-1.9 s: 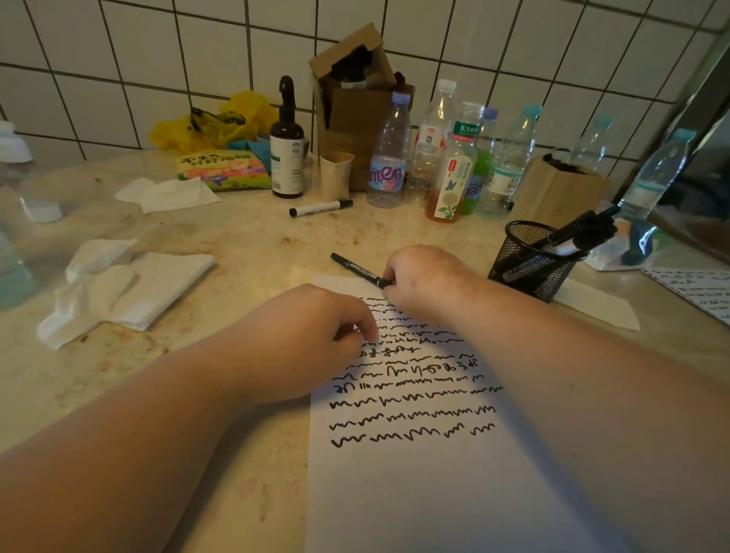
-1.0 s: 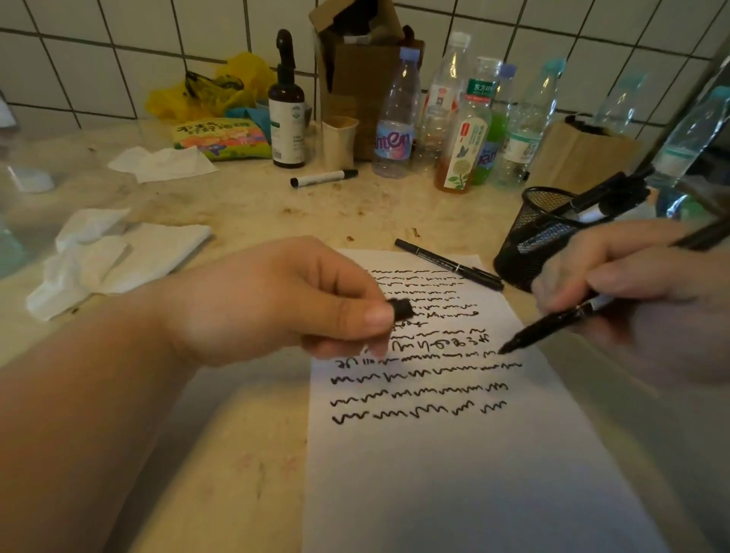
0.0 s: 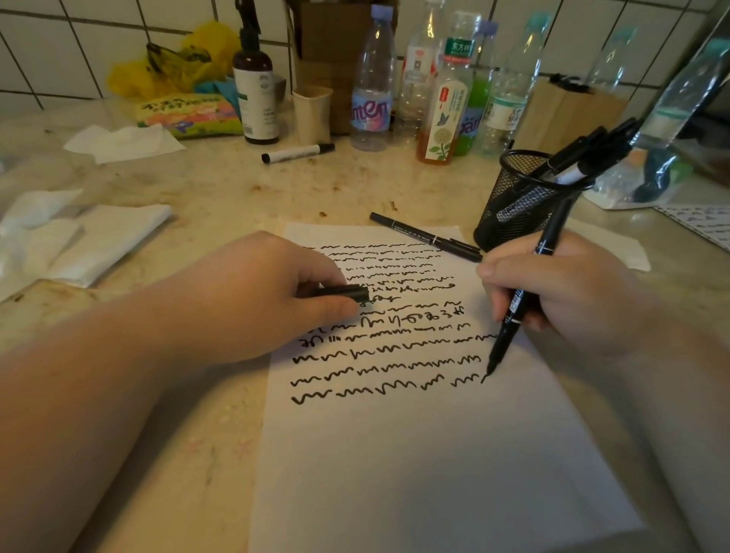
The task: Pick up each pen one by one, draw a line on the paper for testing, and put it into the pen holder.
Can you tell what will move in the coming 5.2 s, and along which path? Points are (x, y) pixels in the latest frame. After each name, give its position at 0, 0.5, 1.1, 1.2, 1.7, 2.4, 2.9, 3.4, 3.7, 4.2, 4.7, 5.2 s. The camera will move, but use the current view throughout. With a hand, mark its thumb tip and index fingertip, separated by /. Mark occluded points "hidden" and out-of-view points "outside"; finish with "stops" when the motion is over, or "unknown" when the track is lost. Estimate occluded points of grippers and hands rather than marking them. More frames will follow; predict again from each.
black pen: (529, 285) (534, 286) (540, 286) (543, 275) (482, 248) (433, 262) (615, 148) hidden hidden hidden hidden hidden
black pen: (428, 237) (428, 237) (428, 237) (428, 237) (428, 237) (428, 237) (428, 237) (428, 237) (415, 241) (367, 240) (376, 314) (346, 340)
black pen cap: (346, 293) (346, 292) (346, 292) (346, 291) (358, 279) (359, 268) hidden hidden hidden hidden hidden hidden
black pen cap: hidden hidden hidden hidden hidden hidden hidden hidden hidden (325, 301) (334, 252) (333, 295)
left hand: (366, 302)/(357, 301) (363, 301)/(355, 300) (362, 299)/(352, 303) (364, 298)/(352, 301) (363, 286)/(364, 281) (371, 276)/(378, 277) (349, 258)/(353, 230) (346, 261)/(355, 239) (341, 265)/(348, 266) (368, 266)/(362, 297) (351, 232)/(338, 285) (351, 304)/(348, 300)
right hand: (480, 263)/(492, 314) (482, 265)/(500, 316) (484, 261)/(516, 314) (490, 241)/(512, 298) (498, 227)/(447, 241) (451, 259)/(430, 250) (611, 141)/(602, 127) (442, 216)/(435, 215) (435, 250)/(423, 234) (371, 231)/(370, 241) (411, 283)/(416, 300) (329, 333)/(345, 361)

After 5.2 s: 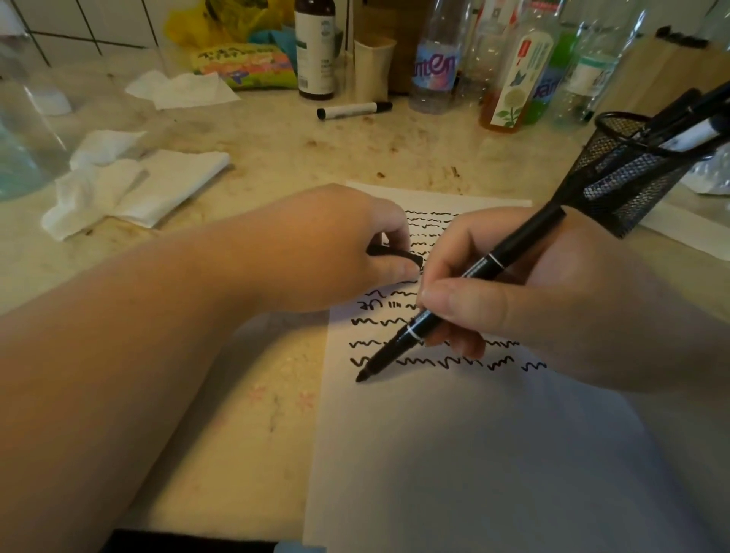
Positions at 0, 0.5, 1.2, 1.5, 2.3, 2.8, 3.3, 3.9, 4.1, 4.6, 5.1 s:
black pen: (462, 291) (459, 291) (637, 123) (628, 114) (571, 107) hidden outside hidden hidden hidden hidden
white marker with black ends: (355, 109) (355, 109) (355, 109) (355, 109) (355, 109) (355, 109) (355, 109) (355, 109) (355, 109) (355, 118) (519, 180)
black pen cap: (399, 255) (399, 256) (411, 214) (416, 217) (426, 209) hidden hidden hidden hidden hidden hidden
left hand: (421, 266)/(412, 263) (423, 263)/(413, 258) (412, 217)/(425, 221) (417, 218)/(426, 224) (434, 201)/(441, 229) (410, 193)/(424, 201) (419, 218)/(419, 218) (415, 226)/(416, 238) (408, 231)/(399, 249) (401, 224)/(391, 245) (413, 238)/(407, 249)
right hand: (403, 292)/(423, 323) (425, 295)/(434, 311) (558, 153)/(551, 172) (546, 158)/(532, 173) (510, 177)/(483, 178) (692, 29)/(625, 72) (691, 39)/outside outside (376, 108)/(360, 103) (357, 119)/(359, 109) (484, 136)/(483, 168)

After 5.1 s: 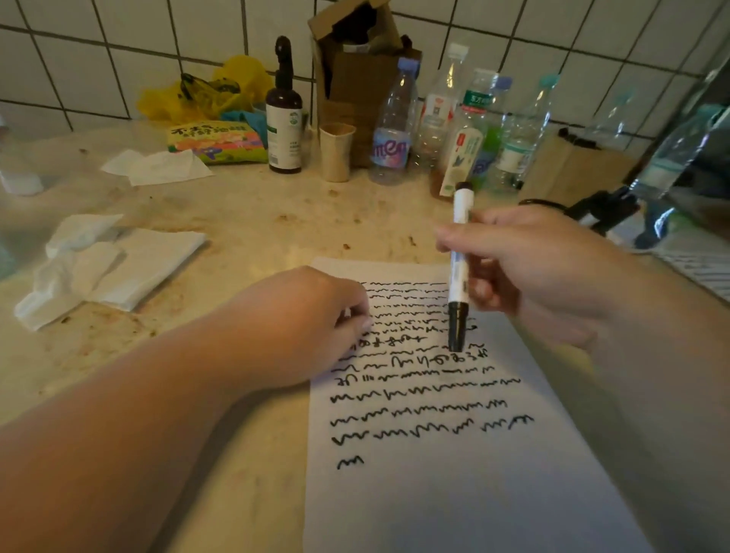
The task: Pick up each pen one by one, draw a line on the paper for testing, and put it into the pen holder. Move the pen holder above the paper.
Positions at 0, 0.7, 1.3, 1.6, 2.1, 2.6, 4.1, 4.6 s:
white marker with black ends: (460, 268) (473, 308) (445, 391) (439, 392) (453, 376) (485, 293) (591, 175) (534, 211)
black marker cap: (456, 327) (405, 334) (368, 330) (368, 331) (369, 330) (375, 319) hidden hidden
left hand: (377, 314)/(372, 321) (420, 344)/(406, 370) (391, 342)/(375, 333) (391, 342)/(375, 331) (392, 343)/(375, 334) (391, 328)/(387, 321) (380, 293)/(378, 283) (377, 291)/(379, 282)
right hand: (429, 236)/(431, 256) (447, 300)/(450, 321) (408, 399)/(417, 405) (398, 405)/(409, 405) (417, 386)/(427, 398) (462, 277)/(460, 301) (589, 159)/(603, 161) (601, 287)/(597, 266)

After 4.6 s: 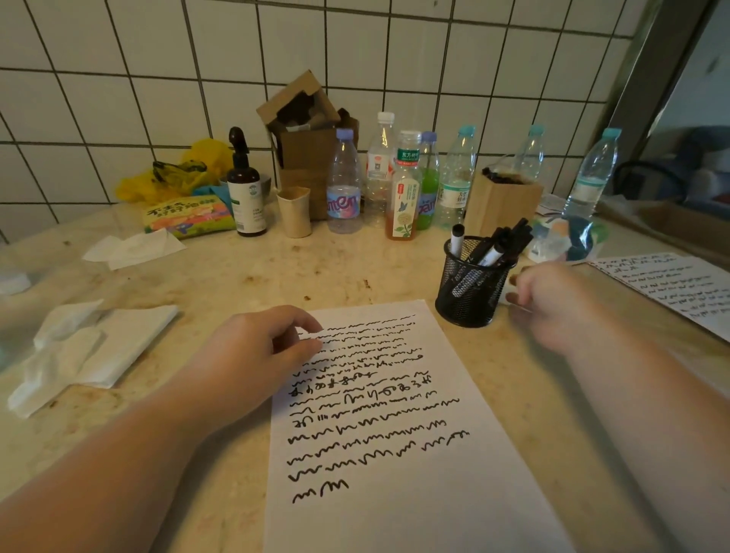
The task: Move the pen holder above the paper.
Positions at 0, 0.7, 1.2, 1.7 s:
white marker with black ends: (455, 249) (349, 218) (318, 250) (316, 249)
black mesh pen holder: (472, 283) (375, 269) (354, 280) (352, 294)
white paper sheet with scribbles: (382, 439) (370, 429) (355, 428) (347, 449)
left hand: (322, 339)/(325, 330) (330, 369)/(330, 361) (319, 357)/(322, 361) (308, 352)/(311, 360)
right hand: (517, 306)/(514, 288) (349, 272)/(374, 242) (333, 309)/(371, 270) (410, 403)/(410, 374)

